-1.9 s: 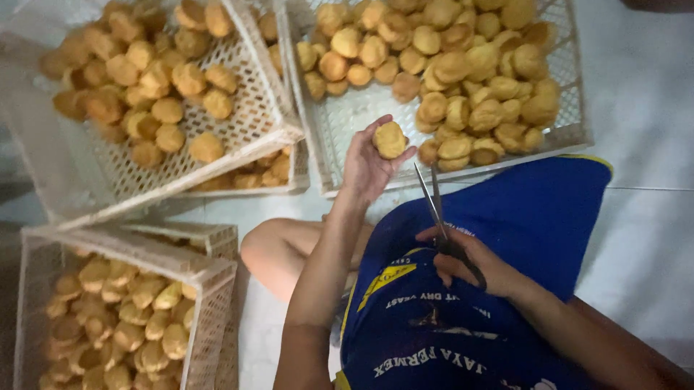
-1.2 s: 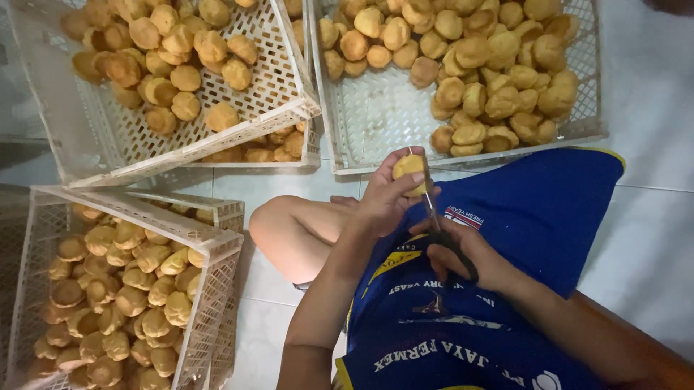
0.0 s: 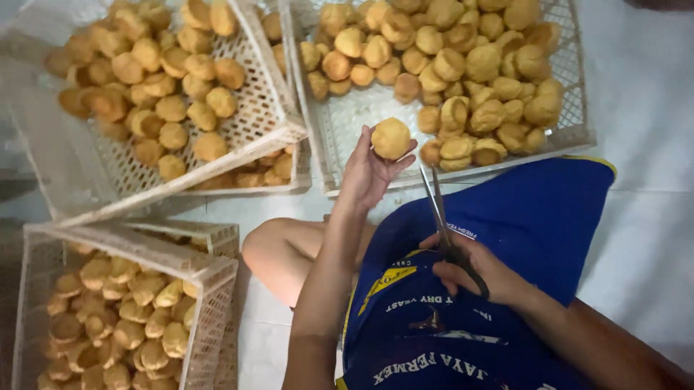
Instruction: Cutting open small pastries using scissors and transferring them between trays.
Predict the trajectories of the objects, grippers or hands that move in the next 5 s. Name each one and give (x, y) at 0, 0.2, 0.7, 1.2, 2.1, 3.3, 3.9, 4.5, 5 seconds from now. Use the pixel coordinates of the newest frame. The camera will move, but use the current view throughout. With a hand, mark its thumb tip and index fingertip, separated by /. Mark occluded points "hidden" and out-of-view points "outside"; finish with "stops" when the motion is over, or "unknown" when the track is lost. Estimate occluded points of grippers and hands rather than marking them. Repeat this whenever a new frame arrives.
black-handled scissors: (446, 241) (434, 246) (422, 251) (417, 243) (447, 229) (426, 245) (466, 223) (442, 235) (434, 244)
small golden pastry: (390, 139) (373, 159) (375, 177) (365, 173) hidden hidden hidden hidden hidden
small golden pastry: hidden hidden hidden hidden (397, 151) (391, 189) hidden hidden hidden
small golden pastry: hidden hidden hidden hidden (416, 105) (416, 105) (417, 103) (395, 146) (386, 158)
left hand: (363, 125)/(389, 120) (361, 140)/(374, 128) (368, 152)/(382, 145) (381, 171)/(369, 149) (390, 149)/(393, 127) (410, 211)/(401, 164) (429, 107)/(397, 104) (397, 146)/(383, 125) (390, 158)/(389, 133)
right hand: (436, 264)/(424, 243) (429, 275)/(412, 253) (420, 286)/(402, 263) (426, 272)/(405, 262) (442, 260)/(428, 236) (425, 270)/(407, 256) (460, 244)/(441, 231) (438, 265)/(421, 239) (427, 280)/(410, 250)

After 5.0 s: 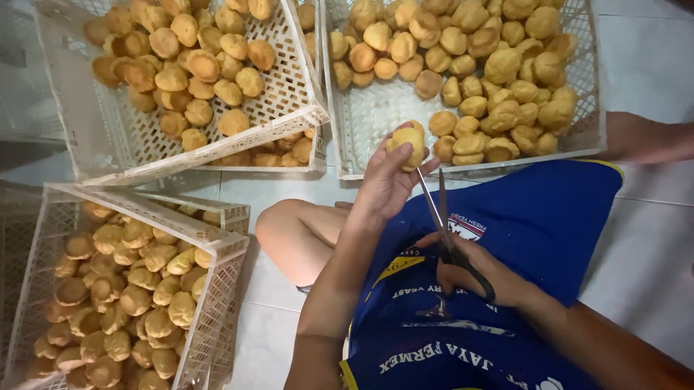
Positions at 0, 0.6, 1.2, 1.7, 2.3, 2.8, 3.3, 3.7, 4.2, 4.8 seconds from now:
black-handled scissors: (446, 236) (456, 221) (469, 228) (434, 244) (449, 227) (477, 223) (436, 240) (443, 244) (441, 237) (481, 213)
small golden pastry: (407, 146) (303, 97) hidden hidden hidden hidden hidden hidden hidden hidden
small golden pastry: (442, 124) (442, 124) (419, 138) (389, 157) (262, 80) hidden hidden hidden hidden hidden
small golden pastry: hidden (445, 118) (445, 118) (445, 118) (445, 118) (431, 140) (388, 149) (390, 159) (417, 183) hidden
left hand: (409, 149)/(408, 126) (336, 109)/(308, 100) (433, 142)/(423, 124) (402, 159)/(396, 132) (296, 87)/(265, 70) (425, 156)/(430, 133) (396, 143)/(393, 124) (395, 147)/(394, 132) (434, 189)/(424, 160) (421, 137)/(407, 114)
right hand: (438, 270)/(421, 241) (454, 247)/(432, 228) (459, 251)/(447, 228) (428, 273)/(412, 250) (441, 251)/(424, 232) (467, 240)/(454, 224) (431, 266)/(413, 243) (437, 273)/(418, 253) (433, 263)/(416, 243) (476, 228)/(455, 216)

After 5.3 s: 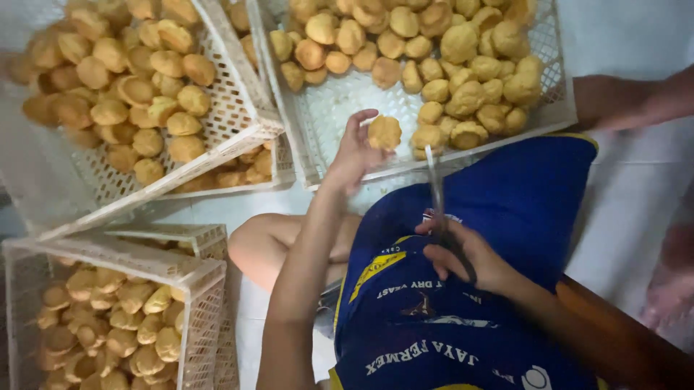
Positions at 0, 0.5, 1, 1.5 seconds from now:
black-handled scissors: (440, 221) (404, 249) (404, 239) (432, 212)
small golden pastry: (384, 133) (323, 177) (353, 194) hidden
left hand: (386, 155)/(374, 114) (340, 158)/(337, 135) (378, 185)/(369, 158) (325, 126)/(330, 98)
right hand: (428, 249)/(418, 227) (400, 283)/(381, 254) (400, 264)/(385, 241) (427, 230)/(408, 221)

